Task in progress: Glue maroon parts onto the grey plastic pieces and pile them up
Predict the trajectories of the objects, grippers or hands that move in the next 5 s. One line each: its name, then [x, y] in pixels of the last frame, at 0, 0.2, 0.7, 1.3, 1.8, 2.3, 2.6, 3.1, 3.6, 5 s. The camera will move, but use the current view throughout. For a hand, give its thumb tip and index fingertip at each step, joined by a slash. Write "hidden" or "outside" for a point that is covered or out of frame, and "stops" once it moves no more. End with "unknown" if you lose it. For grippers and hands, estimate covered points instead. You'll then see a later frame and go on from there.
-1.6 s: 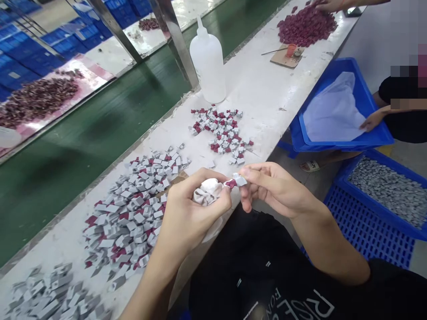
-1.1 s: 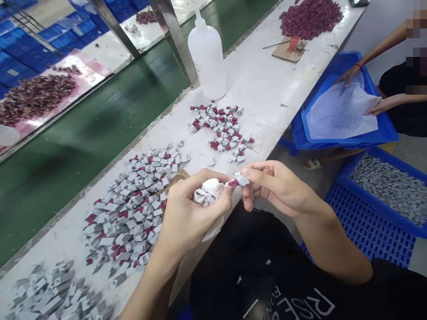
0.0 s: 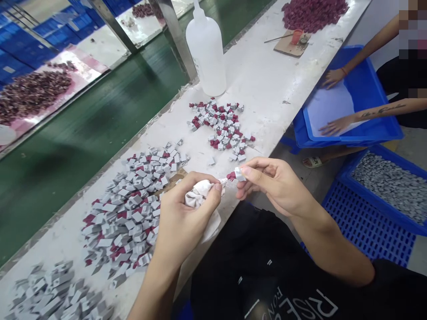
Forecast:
white cloth: [202, 197] [201, 198] [205, 195] [214, 195] [216, 198] [186, 207] [136, 166] hidden hidden hidden
maroon and grey plastic part: [236, 175] [239, 178] [241, 178] [241, 187] [241, 189] [250, 172] [246, 168] [234, 171] [223, 173] [204, 203]
left hand: [215, 186]/[219, 190] [214, 188]/[212, 192] [223, 185]/[228, 183] [229, 192]/[236, 191] [227, 196]/[234, 197] [190, 167]/[186, 169] [153, 168]/[128, 131] unknown
right hand: [237, 171]/[238, 175] [241, 173]/[245, 178] [239, 170]/[244, 181] [236, 187]/[244, 189] [237, 191]/[245, 191] [253, 164]/[259, 176] [252, 160]/[249, 168] unknown

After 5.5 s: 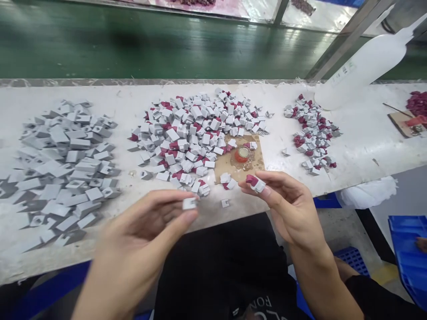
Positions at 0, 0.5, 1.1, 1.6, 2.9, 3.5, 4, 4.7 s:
maroon and grey plastic part: [255, 183] [262, 196] [278, 182] hidden [110, 9] stops
small grey plastic piece: [189, 204] [245, 192] [262, 179] hidden [103, 10] stops
maroon and grey plastic part: hidden hidden hidden hidden [295, 165] [290, 176] [261, 155] [252, 152]
small grey plastic piece: hidden hidden hidden hidden [142, 177] [149, 190] [155, 199] [149, 193]
left hand: [209, 209]/[202, 198] [249, 196]/[248, 185] [261, 186]/[260, 182] unknown
right hand: [257, 186]/[255, 175] [256, 197]/[254, 186] [262, 189]/[259, 176] [305, 150]/[295, 143] [288, 169]/[286, 164] [291, 185]/[289, 177] [260, 161]/[258, 155] [254, 158]/[250, 153]

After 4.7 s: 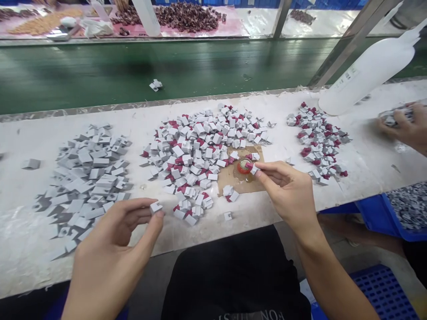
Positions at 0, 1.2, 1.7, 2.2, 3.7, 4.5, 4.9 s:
maroon and grey plastic part: [251, 167] [282, 171] [217, 79] [208, 82] [148, 85] stops
small grey plastic piece: [156, 207] [263, 169] [213, 82] [205, 84] [144, 85] stops
maroon and grey plastic part: hidden hidden [308, 135] [294, 152] [252, 168] [262, 182] [260, 187]
small grey plastic piece: [228, 216] [228, 216] [228, 216] [228, 216] [236, 222] [247, 183] [252, 185]
left hand: [165, 208]/[157, 203] [269, 177]/[268, 170] [227, 67]/[221, 74] [214, 81]/[204, 78] [238, 225]/[242, 220] [256, 184]/[254, 179] [260, 188]/[256, 182]
right hand: [255, 170]/[252, 165] [269, 178]/[264, 166] [303, 140]/[298, 135] [293, 163]/[287, 156] [255, 172]/[252, 165] [265, 186]/[262, 176] [263, 189]/[261, 180]

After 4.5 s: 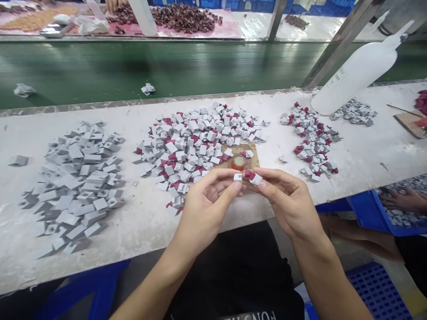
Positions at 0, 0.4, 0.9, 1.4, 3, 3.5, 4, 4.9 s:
maroon and grey plastic part: [253, 177] [250, 182] [240, 140] [214, 85] [127, 76] stops
small grey plastic piece: [238, 178] [242, 179] [236, 137] [209, 87] [122, 77] stops
maroon and grey plastic part: hidden hidden hidden hidden [264, 188] [250, 165] [247, 167] [247, 175]
small grey plastic piece: hidden hidden hidden hidden [122, 205] [140, 207] [146, 212] [239, 172]
left hand: [247, 179]/[245, 174] [251, 183]/[248, 178] [244, 132]/[240, 134] [226, 57]/[222, 56] [115, 211]/[121, 204] [139, 216]/[141, 213] [146, 212]/[145, 206] [257, 178]/[250, 169]
right hand: [256, 180]/[253, 171] [254, 184]/[252, 175] [277, 144]/[272, 131] [282, 124]/[275, 120] [264, 194]/[261, 190] [249, 167]/[246, 162] [250, 168]/[245, 163] [255, 176]/[255, 167]

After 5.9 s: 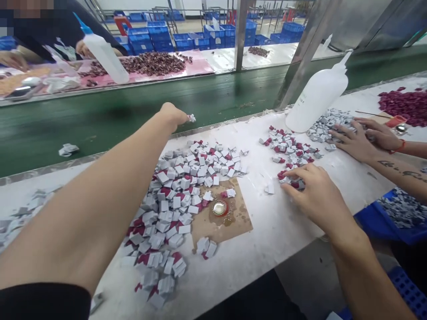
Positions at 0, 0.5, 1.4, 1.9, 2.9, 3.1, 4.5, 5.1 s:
maroon and grey plastic part: [191, 118] [50, 157] stops
small grey plastic piece: [188, 119] [44, 160] stops
maroon and grey plastic part: [291, 182] [260, 197] [247, 244] [237, 281] [224, 253] [229, 252] [200, 122] [53, 188]
small grey plastic piece: hidden hidden hidden [118, 301] [205, 250] [215, 244] [197, 124] [45, 192]
maroon and grey plastic part: hidden hidden hidden hidden hidden hidden [289, 175] [263, 208]
left hand: [197, 104]/[194, 103] [235, 156]/[232, 157] outside outside/[98, 319] [214, 254]/[213, 243] [226, 246]/[225, 234] [206, 116]/[199, 116] [263, 217]/[262, 217]
right hand: [285, 182]/[283, 179] [251, 206]/[256, 187] unknown

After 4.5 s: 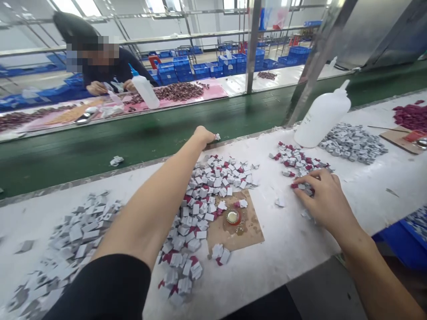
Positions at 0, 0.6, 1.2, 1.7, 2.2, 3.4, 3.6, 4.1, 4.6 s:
maroon and grey plastic part: [217, 137] [134, 183] stops
small grey plastic piece: [214, 139] [130, 185] stops
maroon and grey plastic part: [300, 187] [273, 212] [242, 319] [269, 264] [255, 247] [239, 224] [244, 231] [242, 239] [259, 259]
small grey plastic piece: hidden hidden hidden hidden [130, 308] [209, 251] [223, 235] [232, 234] [246, 251]
left hand: [222, 133]/[215, 132] [273, 219]/[273, 220] outside/[244, 317] outside/[81, 318] [128, 312]/[134, 302] [217, 256]/[213, 246] [231, 239]/[227, 230] [243, 238]/[240, 229] [254, 254]/[254, 247]
right hand: [297, 185]/[294, 185] [272, 215]/[276, 208] outside/[242, 318] [275, 271]/[273, 261] [260, 253]/[261, 244] [245, 227]/[241, 223] [245, 235]/[243, 224] [243, 243]/[241, 234] [258, 262]/[255, 256]

